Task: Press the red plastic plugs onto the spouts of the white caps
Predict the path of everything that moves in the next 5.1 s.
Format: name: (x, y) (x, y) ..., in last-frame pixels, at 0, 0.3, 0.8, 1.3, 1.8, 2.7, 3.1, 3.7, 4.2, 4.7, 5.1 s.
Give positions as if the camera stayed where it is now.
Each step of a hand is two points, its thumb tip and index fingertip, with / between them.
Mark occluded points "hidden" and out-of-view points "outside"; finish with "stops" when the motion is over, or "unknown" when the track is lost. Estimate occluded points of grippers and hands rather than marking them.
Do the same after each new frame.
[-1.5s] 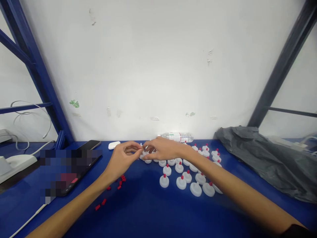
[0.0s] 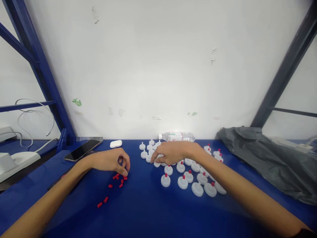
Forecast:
white spouted cap: hidden hidden (160, 145) (148, 145) (146, 143) (156, 138) (161, 144) hidden hidden hidden hidden
white spouted cap: hidden hidden hidden hidden hidden hidden hidden (159, 148) (148, 147) (147, 143) (147, 144)
red plastic plug: (125, 177) (124, 179) (133, 159) (139, 142) (141, 144) hidden hidden hidden hidden hidden hidden
red plastic plug: hidden hidden hidden hidden hidden (124, 177) (126, 174) (138, 151) (142, 146) stops
left hand: (128, 175)/(128, 174) (127, 182)/(128, 180) (137, 159)/(137, 161) (139, 144)/(141, 145) (140, 146)/(142, 147) (130, 171)/(125, 171) (129, 175)/(125, 176) (139, 151)/(140, 154) (143, 146)/(143, 147) (142, 145)/(143, 146) (143, 146)/(144, 148)
right hand: (159, 161)/(151, 164) (158, 148)/(155, 150) (156, 144)/(163, 149) (149, 150)/(145, 144) (150, 151)/(147, 149) (154, 140)/(152, 141) (157, 143)/(160, 148) (159, 145)/(159, 146) (143, 154)/(146, 146) (143, 149)/(145, 141) (140, 152)/(145, 143)

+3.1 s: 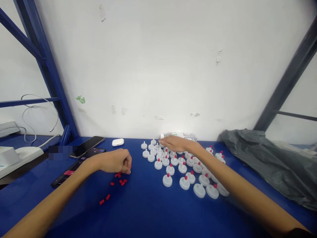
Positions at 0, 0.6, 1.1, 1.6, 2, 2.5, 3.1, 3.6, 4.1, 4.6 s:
white spouted cap: hidden (161, 147) (151, 146) (151, 142) (151, 143) (149, 142) (167, 142) (168, 148) (169, 148) (166, 146)
red plastic plug: (128, 172) (141, 150) (145, 145) (145, 143) (145, 144) (143, 144) hidden hidden hidden hidden
red plastic plug: hidden hidden hidden hidden hidden hidden hidden (126, 180) (115, 214) (115, 214)
left hand: (131, 173)/(127, 174) (142, 150)/(142, 153) (146, 145)/(146, 146) (146, 144)/(146, 145) (146, 145)/(147, 147) (148, 144)/(147, 152) (127, 181)/(126, 182) (130, 174)/(129, 176) (134, 169)/(132, 171) (134, 168)/(133, 171)
right hand: (159, 143)/(162, 148) (161, 145)/(161, 146) (147, 153)/(149, 145) (146, 148)/(149, 140) (143, 151)/(148, 142) (144, 152)/(145, 144) (163, 143)/(164, 143) (166, 154)/(166, 152) (169, 153)/(169, 153) (165, 143)/(164, 143)

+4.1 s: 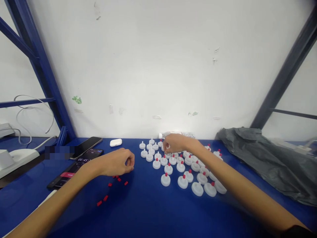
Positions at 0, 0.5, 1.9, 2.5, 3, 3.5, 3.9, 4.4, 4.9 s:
white spouted cap: (158, 156) (158, 156) (158, 156) (151, 146) (148, 145) (145, 147) (145, 149) (159, 150) (157, 157)
red plastic plug: hidden hidden (140, 155) (145, 148) (142, 145) (140, 147) (148, 146) (157, 146) hidden
left hand: (132, 169)/(130, 171) (132, 168)/(131, 171) (139, 156)/(141, 158) (144, 150)/(145, 150) (142, 146)/(143, 147) (139, 147)/(137, 157) (142, 146)/(138, 159) (124, 171)/(126, 172) (122, 178)/(123, 179)
right hand: (167, 153)/(167, 152) (163, 142)/(163, 143) (159, 155)/(160, 155) (150, 150)/(149, 149) (147, 152)/(142, 141) (147, 151)/(141, 146) (147, 151)/(140, 148) (158, 150)/(159, 149) (155, 152)/(156, 152)

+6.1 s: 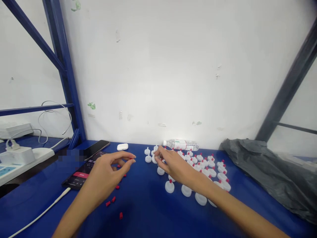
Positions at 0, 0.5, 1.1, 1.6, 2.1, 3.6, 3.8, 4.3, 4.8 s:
white spouted cap: (156, 159) (161, 177) (163, 175) (161, 176) (157, 189) (159, 185) stops
white spouted cap: (157, 158) (157, 158) (157, 158) (157, 158) (157, 158) (158, 178) (158, 181) (159, 179) (161, 178)
red plastic plug: (134, 159) (153, 173) (153, 176) (151, 177) (155, 183) hidden hidden hidden hidden
red plastic plug: (121, 216) (121, 216) (121, 216) (121, 216) (121, 216) (140, 173) (149, 177) (150, 175) (151, 178)
left hand: (136, 159)/(135, 159) (157, 171)/(157, 173) (153, 173)/(154, 183) (151, 172)/(148, 189) (111, 217)/(115, 216) (141, 174)/(144, 175) (149, 177)/(150, 174) (154, 175)/(151, 180) (150, 175)/(149, 186)
right hand: (156, 160)/(155, 159) (154, 185)/(157, 174) (158, 184)/(163, 181) (155, 182)/(154, 172) (154, 186)/(153, 185) (151, 190)/(154, 177) (151, 194)/(155, 180) (153, 189)/(159, 182) (155, 187)/(158, 176)

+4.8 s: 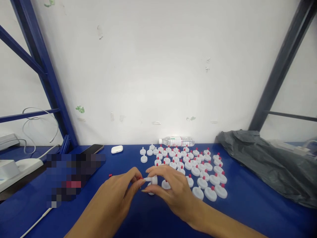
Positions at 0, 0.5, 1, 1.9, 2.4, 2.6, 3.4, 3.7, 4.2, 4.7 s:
white spouted cap: (153, 180) (155, 183) (148, 189) (139, 198) (144, 186) stops
white spouted cap: (152, 147) (152, 147) (152, 147) (152, 147) (152, 147) (152, 147) (162, 165) (157, 177) stops
red plastic plug: (119, 178) (119, 178) (119, 178) (119, 178) (119, 178) (119, 178) (120, 180) (130, 179) (151, 177) (151, 176)
left hand: (141, 178)/(142, 189) (139, 184)/(146, 194) (139, 184)/(148, 194) (124, 198)/(131, 205) (94, 199)/(98, 191) unknown
right hand: (146, 190)/(149, 177) (148, 196)/(148, 172) (146, 200)/(144, 177) (142, 202)/(136, 190) (153, 140)/(153, 141) (150, 143)/(152, 139) (161, 168)/(159, 164) (153, 185)/(152, 171) (153, 188)/(153, 171) (156, 186)/(153, 176)

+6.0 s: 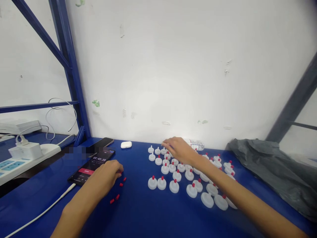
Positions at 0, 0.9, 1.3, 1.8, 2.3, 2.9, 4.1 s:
white spouted cap: (164, 151) (160, 166) (153, 162) (155, 163) (149, 168) (153, 162) (159, 167)
red plastic plug: (122, 173) (155, 165) (147, 159) (146, 162) (142, 165) hidden (159, 162)
left hand: (117, 172)/(121, 176) (157, 165)/(155, 163) (153, 161)/(146, 158) (149, 164)/(143, 158) (145, 164)/(137, 178) (139, 164)/(135, 175) unknown
right hand: (163, 146)/(164, 150) (154, 177)/(157, 161) (147, 176)/(151, 158) (149, 178)/(151, 160) (152, 178)/(148, 175) (154, 171)/(144, 167) (207, 185)/(205, 176)

